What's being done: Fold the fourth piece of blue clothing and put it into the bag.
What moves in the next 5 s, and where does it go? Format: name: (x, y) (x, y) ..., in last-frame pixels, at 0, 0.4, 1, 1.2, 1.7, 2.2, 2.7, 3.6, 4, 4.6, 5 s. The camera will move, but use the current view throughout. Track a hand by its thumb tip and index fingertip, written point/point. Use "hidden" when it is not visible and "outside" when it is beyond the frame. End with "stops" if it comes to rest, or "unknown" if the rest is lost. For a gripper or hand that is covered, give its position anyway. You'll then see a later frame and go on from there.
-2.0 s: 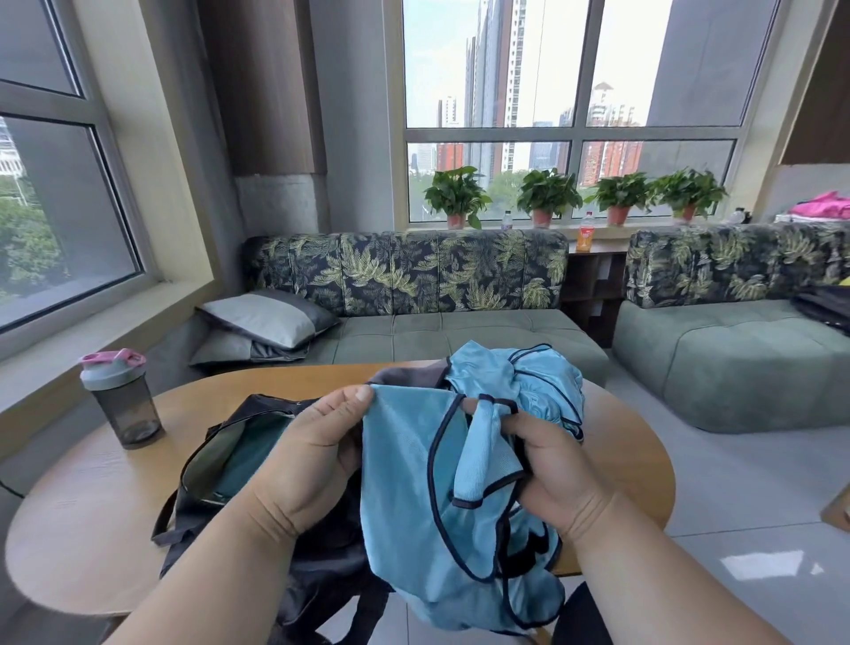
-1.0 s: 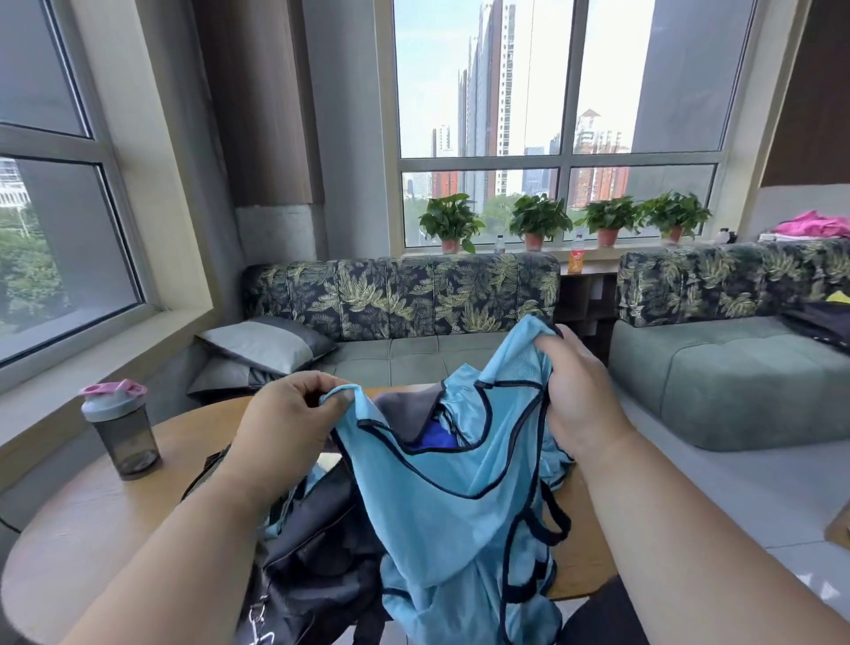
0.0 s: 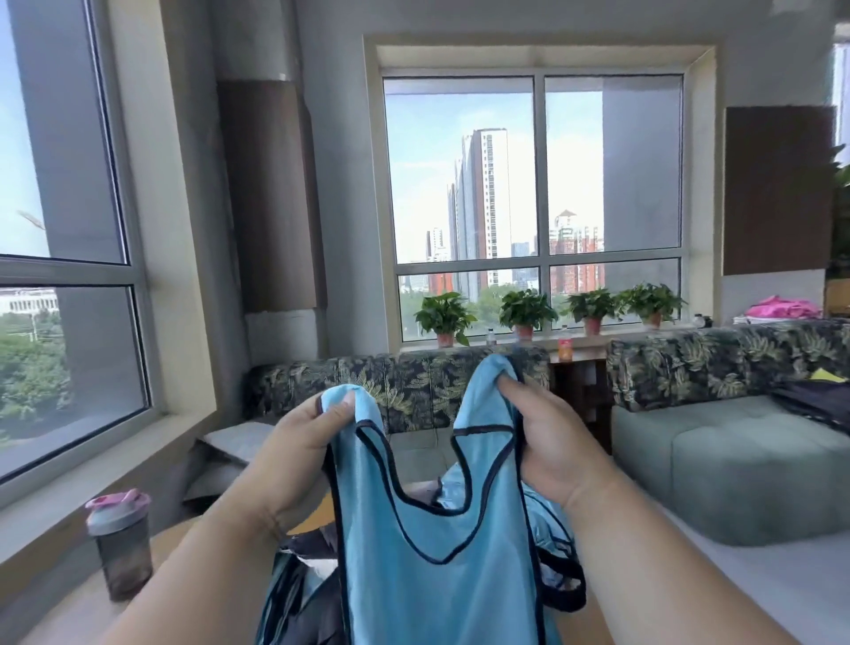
light blue vest with black trim: (436, 545) (432, 579) (410, 594) (403, 603) (409, 602) (442, 602) (438, 607) (445, 615) (425, 632) (408, 630) outside
left hand: (360, 397)/(369, 410) (420, 476)/(437, 471) (406, 474)/(404, 482) (397, 478)/(403, 484) (411, 504)/(413, 509) (421, 532)/(418, 504) (403, 531)/(394, 539) (397, 505)/(388, 524) (379, 495)/(411, 497) (401, 508)/(400, 532) (397, 501)/(401, 519)
right hand: (493, 376)/(475, 373) (413, 466)/(427, 459) (437, 481)/(447, 506) (425, 535)/(409, 536) (413, 539)/(415, 521) (438, 511)/(427, 498) (438, 509)/(418, 502) (447, 510)/(439, 506) (432, 527)/(424, 525) (424, 580)/(418, 574) (392, 606)/(397, 596)

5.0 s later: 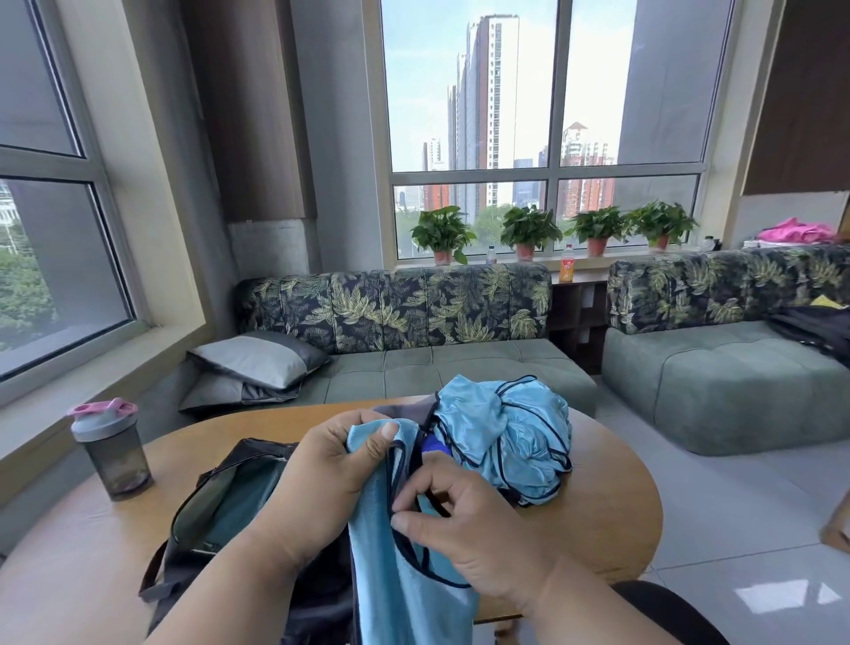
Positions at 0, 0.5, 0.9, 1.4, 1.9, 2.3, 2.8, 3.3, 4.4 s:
light blue vest with black trim: (398, 559) (401, 557) (400, 546) (401, 536) (395, 537) (433, 523) (429, 523) (435, 514) (458, 526)
left hand: (399, 415)/(401, 433) (404, 408)/(409, 429) (390, 411)/(396, 424) (312, 392)/(320, 406) (301, 399)/(305, 420) (308, 400)/(310, 416) (312, 404)/(327, 425) (308, 395)/(305, 406) (438, 504)/(456, 497)
right hand: (392, 519)/(398, 509) (405, 508)/(394, 521) (428, 533)/(410, 548) (450, 499)/(470, 500) (447, 505)/(467, 499) (462, 473)/(478, 469) (465, 472)/(461, 466) (448, 467)/(473, 465) (461, 417)/(447, 412)

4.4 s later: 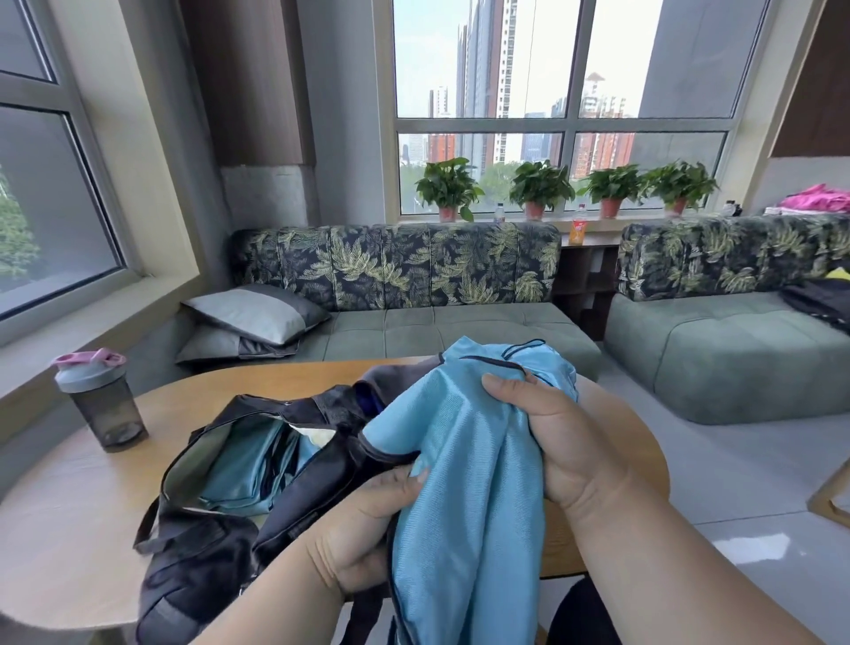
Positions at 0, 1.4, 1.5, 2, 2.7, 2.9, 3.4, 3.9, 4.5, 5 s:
light blue vest with black trim: (467, 499) (456, 534) (468, 541) (455, 500) (451, 532) (452, 519) (468, 551) (457, 517) (480, 532) (486, 557)
left hand: (448, 476)/(464, 466) (369, 399)/(382, 414) (367, 409)/(394, 440) (380, 414)/(442, 437) (382, 436)/(388, 421) (383, 434)/(372, 414) (387, 427)/(363, 402) (385, 418)/(397, 404) (399, 473)/(407, 429) (415, 478)/(423, 476)
right hand: (476, 383)/(458, 377) (487, 425)/(455, 427) (481, 413)/(453, 417) (486, 385)/(448, 393) (497, 437)/(478, 424) (507, 427)/(484, 407) (517, 422)/(495, 410) (532, 389)/(518, 370) (530, 431)/(512, 421) (543, 446)/(521, 447)

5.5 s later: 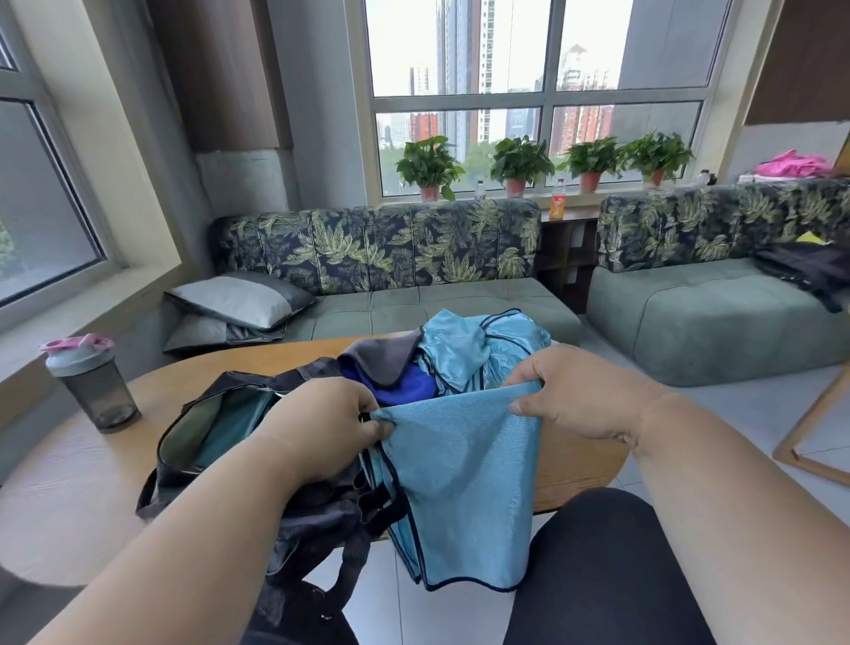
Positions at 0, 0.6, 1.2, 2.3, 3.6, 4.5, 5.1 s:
light blue vest with black trim: (458, 481) (459, 305) (446, 472) (465, 464) (458, 452) (467, 438) (458, 416)
left hand: (391, 420)/(368, 427) (389, 246)/(382, 249) (389, 502)/(386, 497) (421, 421)/(413, 403) (421, 513)/(426, 488) (453, 522)/(438, 506) (453, 472)/(427, 464)
right hand: (506, 406)/(500, 404) (521, 234)/(516, 246) (510, 496)/(512, 501) (503, 430)/(517, 427) (490, 429)/(486, 427) (492, 403)/(485, 396) (467, 375)/(459, 369)

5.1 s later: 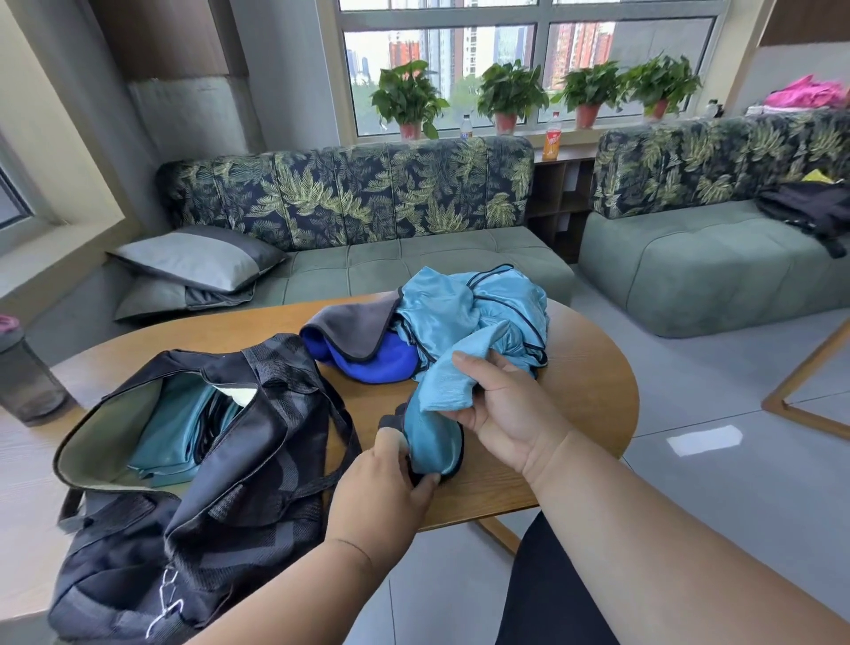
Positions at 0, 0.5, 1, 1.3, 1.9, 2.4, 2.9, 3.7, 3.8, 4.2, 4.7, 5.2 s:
light blue vest with black trim: (441, 406) (420, 397) (439, 400) (443, 342) (389, 479) (411, 467) (410, 476) (409, 485) (408, 486) (410, 494) stops
left hand: (437, 470)/(405, 464) (434, 445)/(401, 417) (424, 478)/(427, 451) (381, 431)/(354, 370) (375, 528)/(383, 517) (373, 450)/(369, 462) (360, 462)/(342, 487) (372, 459)/(338, 459) (382, 458)/(353, 471) (383, 465)/(373, 463) (380, 471)/(367, 439) (377, 474)/(371, 435)
right hand: (451, 357)/(442, 347) (439, 344)/(436, 331) (439, 340)/(435, 330) (433, 330)/(453, 320) (424, 527)/(432, 511) (422, 431)/(428, 428) (428, 441)/(432, 443) (430, 454)/(423, 444) (430, 454)/(424, 449) (418, 467)/(419, 453) (417, 464)/(424, 455) (420, 436)/(423, 464)

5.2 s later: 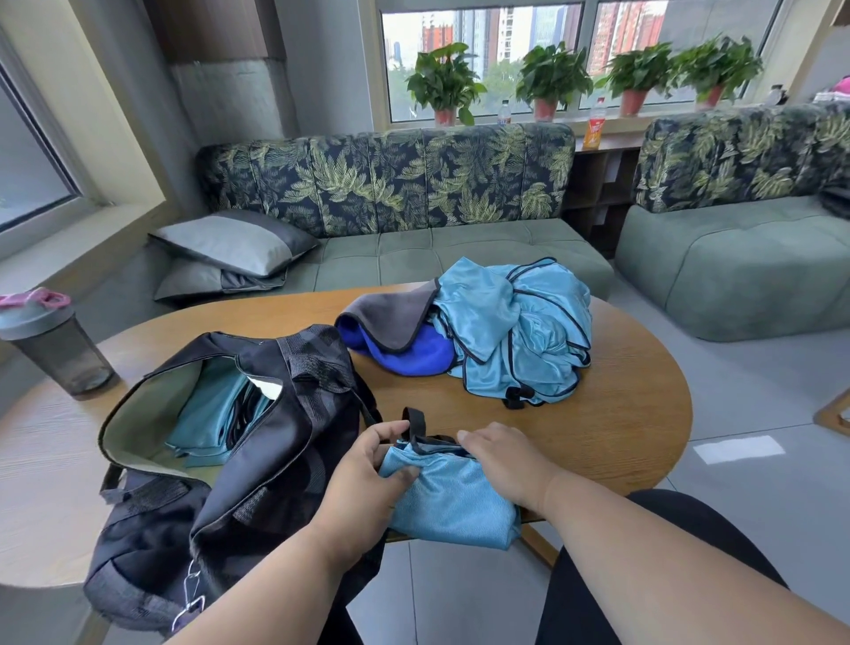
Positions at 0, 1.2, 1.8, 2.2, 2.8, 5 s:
light blue vest with black trim: (448, 496) (425, 495) (299, 450) (242, 446) (208, 487) (260, 452)
black duffel bag: (231, 472) (231, 472) (231, 472) (231, 472) (271, 483) (264, 466)
left hand: (414, 471)/(409, 430) (401, 451)/(400, 399) (290, 411)/(313, 401) (229, 425)/(242, 412) (204, 464)/(204, 457) (272, 377)/(278, 383)
right hand: (459, 434)/(459, 463) (431, 490)/(421, 455) (317, 448)/(308, 411) (302, 423)/(317, 406) (276, 397)/(307, 403) (264, 371)/(290, 401)

